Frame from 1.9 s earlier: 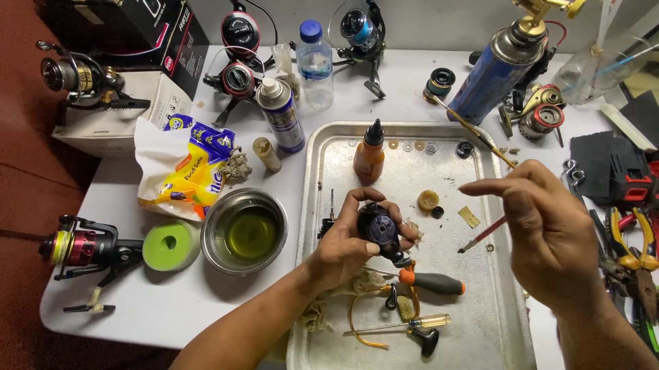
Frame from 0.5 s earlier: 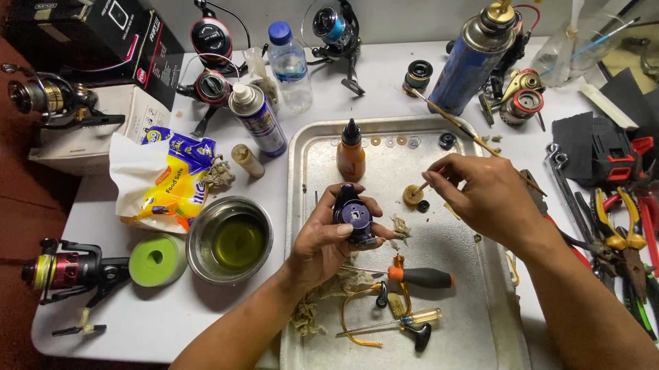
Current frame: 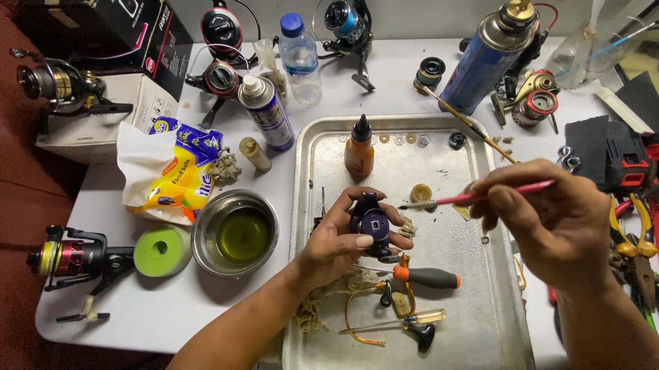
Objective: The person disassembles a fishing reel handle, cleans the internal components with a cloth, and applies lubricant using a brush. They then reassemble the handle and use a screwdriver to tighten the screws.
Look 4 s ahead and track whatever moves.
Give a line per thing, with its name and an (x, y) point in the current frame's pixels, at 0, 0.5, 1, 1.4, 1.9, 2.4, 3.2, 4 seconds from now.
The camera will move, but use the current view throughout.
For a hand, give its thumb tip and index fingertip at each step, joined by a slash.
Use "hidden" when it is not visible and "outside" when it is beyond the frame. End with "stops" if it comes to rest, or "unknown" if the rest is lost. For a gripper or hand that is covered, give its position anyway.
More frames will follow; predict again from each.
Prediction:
small red-handled brush: (474, 196) (445, 219) (452, 221) (447, 225) (446, 227) (443, 231) (443, 231) (449, 232)
left hand: (369, 242)/(378, 199) (367, 248)/(382, 202) (366, 249)/(384, 204) (366, 251)/(385, 205) (368, 251)/(385, 206) stops
right hand: (492, 191)/(480, 188) (454, 222)/(442, 216) (461, 224)/(454, 217) (455, 228)/(450, 223) (455, 229)/(447, 224) (458, 228)/(446, 226) (456, 228)/(444, 228) (458, 228)/(449, 227)

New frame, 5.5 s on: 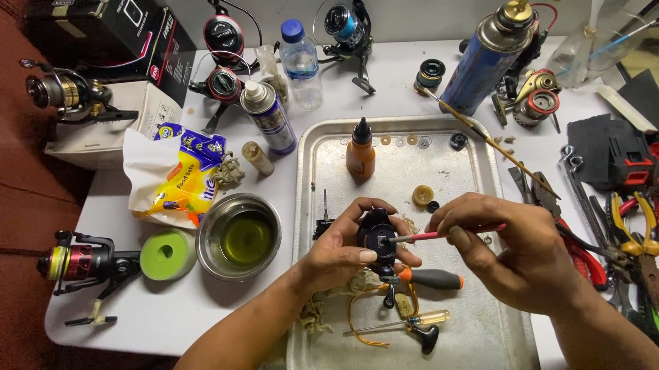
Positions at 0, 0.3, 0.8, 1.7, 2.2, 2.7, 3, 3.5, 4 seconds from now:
dark purple reel rotor: (379, 239) (374, 236) (365, 234) (366, 231) (365, 233) (365, 233) (371, 236) (375, 224) (382, 233)
small red-handled brush: (446, 233) (549, 154) (487, 149) (446, 241) (452, 214) (448, 215) (452, 214) hidden hidden
left hand: (371, 256)/(390, 212) (363, 251)/(388, 212) (351, 247)/(383, 211) (350, 244)/(382, 205) (348, 244)/(381, 203) (349, 246)/(381, 204) (362, 252)/(376, 207) (384, 246)/(362, 208) (394, 266)/(375, 207)
right hand: (459, 230)/(445, 226) (600, 169)/(563, 158) (500, 168)/(491, 133) (450, 228)/(458, 223) (452, 218)/(465, 220) (455, 219)/(462, 215) (445, 219)/(455, 198) (409, 254)/(401, 201) (411, 248)/(408, 209)

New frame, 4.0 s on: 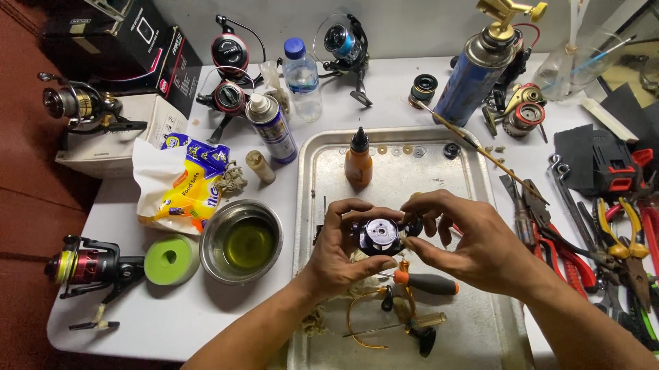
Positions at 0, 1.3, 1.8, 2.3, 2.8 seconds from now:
dark purple reel rotor: (380, 234) (380, 235) (381, 234) (372, 228) (301, 202)
left hand: (392, 264)/(373, 209) (354, 250)/(386, 205) (354, 247)/(384, 210) (352, 236)/(375, 209) (260, 187)/(312, 186)
right hand: (408, 248)/(404, 212) (413, 240)/(404, 214) (416, 234)/(402, 205) (399, 250)/(402, 225) (429, 201)/(432, 213)

